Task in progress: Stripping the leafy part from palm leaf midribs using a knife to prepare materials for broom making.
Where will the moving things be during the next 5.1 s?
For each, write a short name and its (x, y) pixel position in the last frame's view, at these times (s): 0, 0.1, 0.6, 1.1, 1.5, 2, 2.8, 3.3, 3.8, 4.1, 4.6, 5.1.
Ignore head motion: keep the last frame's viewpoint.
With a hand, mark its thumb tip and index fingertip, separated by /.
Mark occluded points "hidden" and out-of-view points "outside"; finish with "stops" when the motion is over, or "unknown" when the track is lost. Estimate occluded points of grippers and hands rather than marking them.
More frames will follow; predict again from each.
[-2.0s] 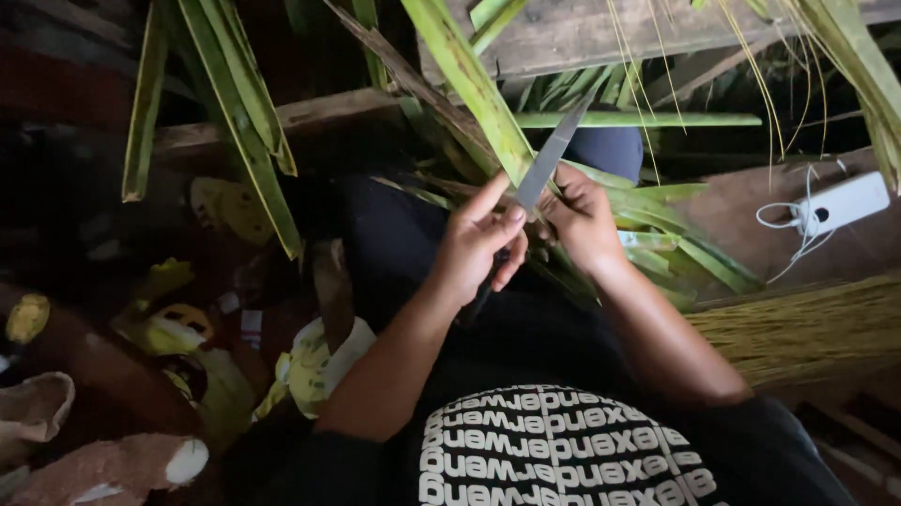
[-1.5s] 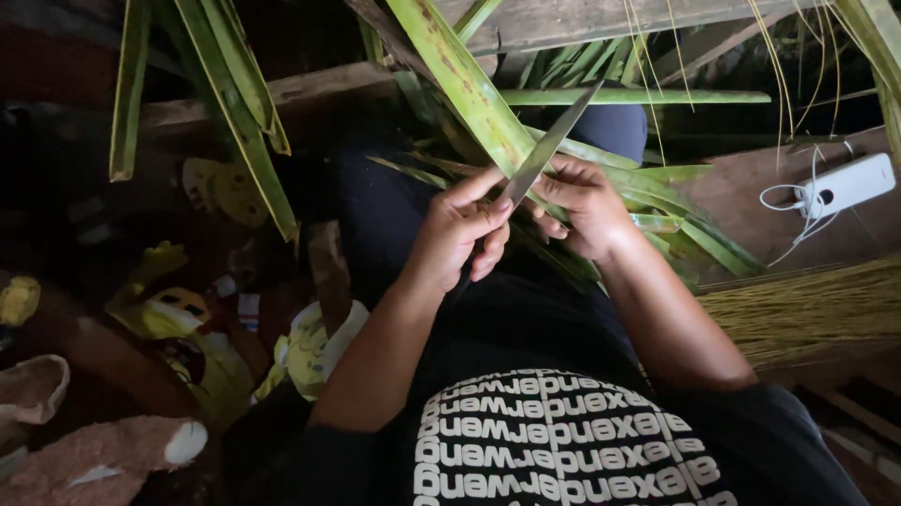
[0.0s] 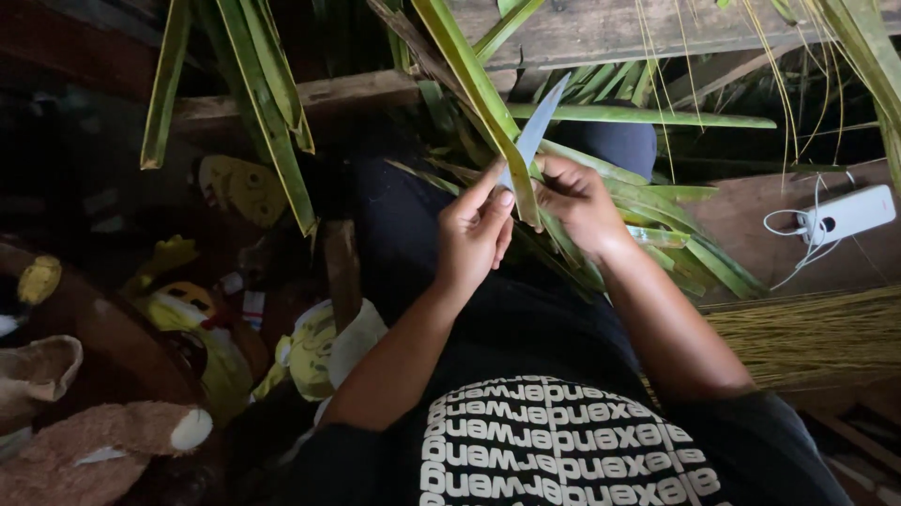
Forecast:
kitchen knife with black handle: (510, 177) (510, 174) (518, 168) (494, 144) (513, 156) (514, 152) (521, 153) (471, 132) (487, 136) (484, 137) (485, 137) (488, 148)
long palm leaflet with midrib: (500, 129) (499, 127) (516, 128) (511, 144) (527, 152) (528, 149) (534, 149) (529, 163) (534, 158) (533, 156) stops
left hand: (507, 196)/(500, 157) (508, 194)/(498, 155) (518, 189)/(509, 155) (494, 163)/(478, 128) (514, 176)/(501, 141) (517, 170)/(502, 138) (524, 174)/(512, 142) (471, 147)/(454, 115) (485, 150)/(475, 117) (484, 154)/(468, 120) stops
right hand: (527, 185)/(518, 178) (528, 186)/(518, 179) (531, 179)/(521, 168) (543, 202)/(535, 194) (531, 175)/(528, 174) (535, 164)/(527, 162) (540, 165)/(533, 160) (555, 193)/(551, 190) (554, 191)/(543, 187) (542, 185)/(537, 182) (530, 169)/(530, 175) (531, 173)/(531, 177)

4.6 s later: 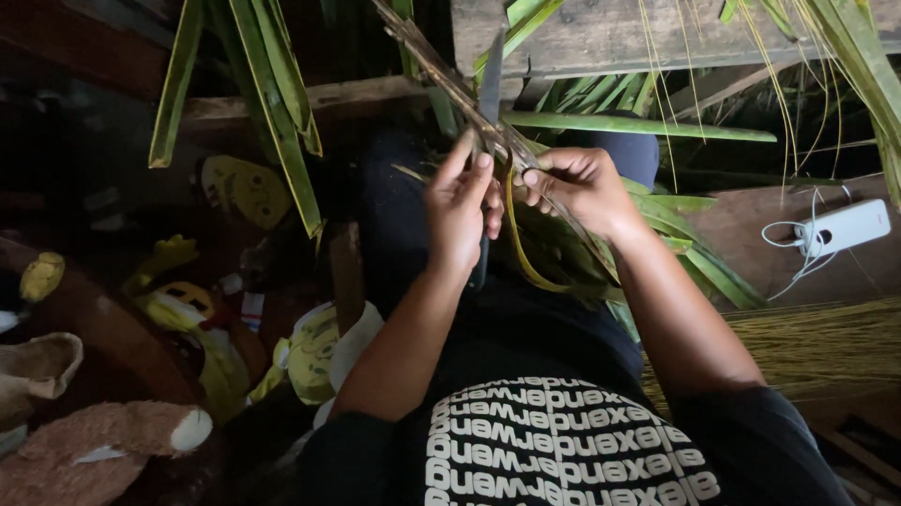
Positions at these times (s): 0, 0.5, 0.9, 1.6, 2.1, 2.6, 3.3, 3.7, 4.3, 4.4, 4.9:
kitchen knife with black handle: (486, 145) (489, 155) (450, 142) (416, 129) (467, 145) (498, 171) (492, 173) (523, 188) (525, 198) (525, 202) (527, 208)
long palm leaflet with midrib: (527, 163) (525, 164) (524, 176) (507, 150) (512, 164) (527, 167) (521, 174) (508, 158) (503, 150) stops
left hand: (483, 159)/(468, 128) (485, 165)/(471, 132) (447, 151)/(431, 122) (413, 137)/(390, 104) (467, 153)/(461, 120) (500, 184)/(488, 143) (493, 182)/(485, 143) (523, 202)/(516, 162) (522, 211)/(518, 163) (523, 215)/(520, 166) (525, 216)/(521, 170)
right hand: (529, 177)/(529, 184) (530, 181)/(529, 185) (537, 193)/(534, 193) (512, 153)/(508, 150) (516, 175)/(511, 173) (537, 190)/(537, 195) (536, 201)/(536, 212) (539, 195)/(540, 207) (545, 182)/(546, 196) (549, 182)/(546, 192) (546, 184)/(549, 188)

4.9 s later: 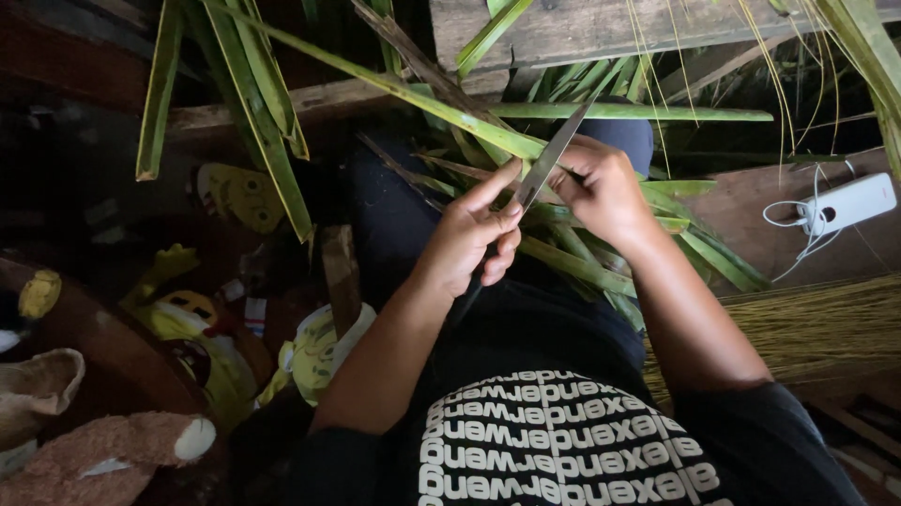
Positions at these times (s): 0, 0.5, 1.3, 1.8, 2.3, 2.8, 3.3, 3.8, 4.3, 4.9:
kitchen knife with black handle: (522, 200) (521, 191) (517, 176) (519, 180) (450, 127) (482, 151) (497, 155) (480, 141) (483, 134) (502, 141)
long palm leaflet with midrib: (496, 135) (492, 145) (495, 132) (496, 131) (481, 145) (498, 161) (504, 155) (508, 160) (513, 158) (516, 157)
left hand: (519, 208)/(515, 160) (516, 192)/(519, 157) (513, 190)/(510, 150) (518, 194)/(514, 151) (451, 137)/(441, 104) (484, 162)/(470, 125) (495, 170)/(484, 131) (479, 152)/(465, 117) (483, 150)/(474, 118) (503, 158)/(490, 127)
right hand: (541, 173)/(544, 177) (541, 166)/(552, 173) (544, 180)/(534, 167) (544, 181)/(540, 176) (549, 202)/(542, 183) (516, 165)/(508, 151) (520, 172)/(519, 167) (530, 175)/(519, 163) (526, 163)/(520, 160) (520, 154)/(513, 145)

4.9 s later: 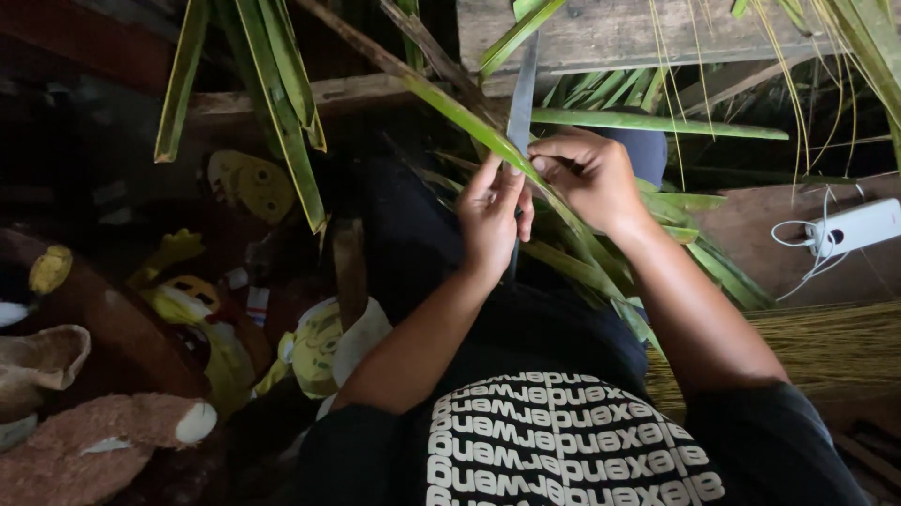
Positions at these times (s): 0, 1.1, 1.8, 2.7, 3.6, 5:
kitchen knife with black handle: (515, 152) (517, 157) (506, 148) (488, 146) (446, 139) (536, 176)
long palm leaflet with midrib: (529, 167) (531, 173) (526, 168) (517, 163) (580, 122) (562, 151)
left hand: (516, 168)/(504, 138) (517, 174)/(510, 139) (506, 163)/(500, 137) (487, 156)/(481, 129) (438, 145)/(436, 121) (538, 187)/(528, 126)
right hand: (533, 165)/(526, 156) (543, 167)/(538, 164) (532, 163)/(528, 157) (519, 156)/(514, 148) (591, 120)/(579, 122) (553, 162)/(550, 159)

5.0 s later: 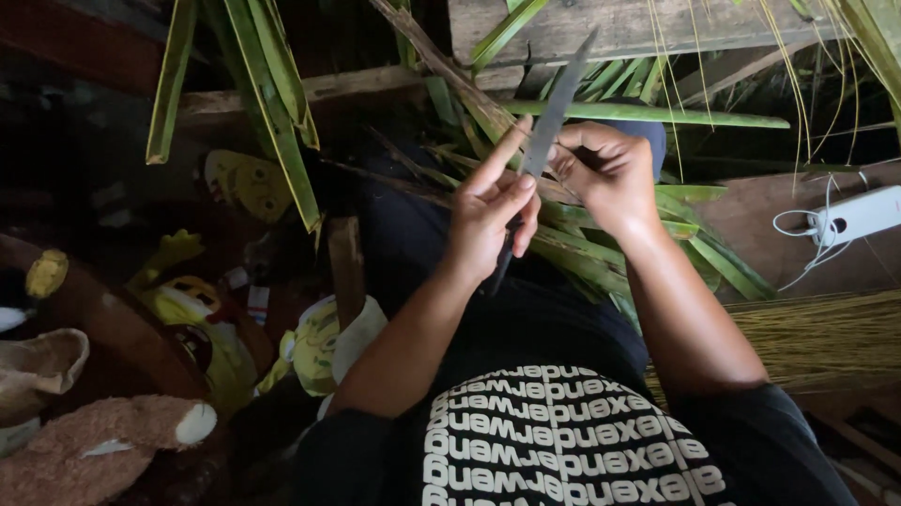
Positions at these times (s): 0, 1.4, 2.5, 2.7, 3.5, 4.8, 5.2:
kitchen knife with black handle: (529, 171) (478, 153) (490, 153) (467, 144) (480, 146) (449, 131) (523, 171)
long palm leaflet with midrib: (555, 145) (537, 152) (542, 151) (549, 148) (538, 154) (542, 145) (549, 137)
left hand: (531, 182)/(519, 120) (481, 162)/(467, 119) (491, 161)/(477, 119) (467, 150)/(450, 106) (480, 155)/(464, 107) (454, 144)/(432, 91) (525, 182)/(506, 120)

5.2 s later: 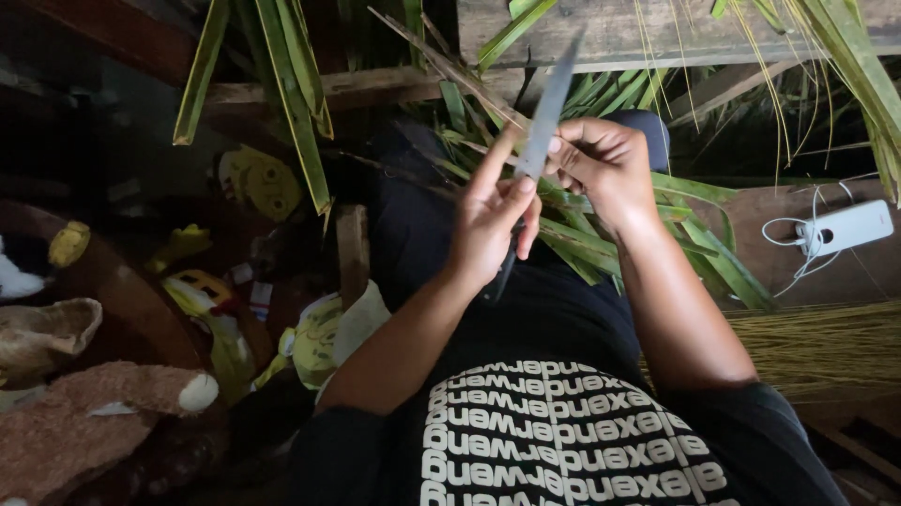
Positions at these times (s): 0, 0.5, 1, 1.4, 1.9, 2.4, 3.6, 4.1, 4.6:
kitchen knife with black handle: (528, 171) (521, 167) (511, 163) (505, 161) (528, 177) (486, 158) (529, 182) (491, 152) (461, 140)
long palm leaflet with midrib: (553, 138) (548, 139) (539, 143) (547, 155) (550, 149) (539, 158) (557, 146) (547, 151) (553, 147)
left hand: (530, 182)/(511, 121) (524, 178)/(518, 124) (512, 174)/(499, 119) (508, 172)/(494, 119) (529, 187)/(524, 136) (487, 168)/(474, 115) (531, 193)/(519, 132) (490, 160)/(482, 107) (460, 146)/(443, 100)
right hand: (549, 140)/(548, 146) (547, 144)/(545, 149) (542, 150)/(543, 152) (550, 163)/(549, 160) (544, 157)/(540, 158) (545, 165)/(543, 155) (550, 149)/(548, 151) (551, 160)/(551, 161) (555, 156)/(557, 154)

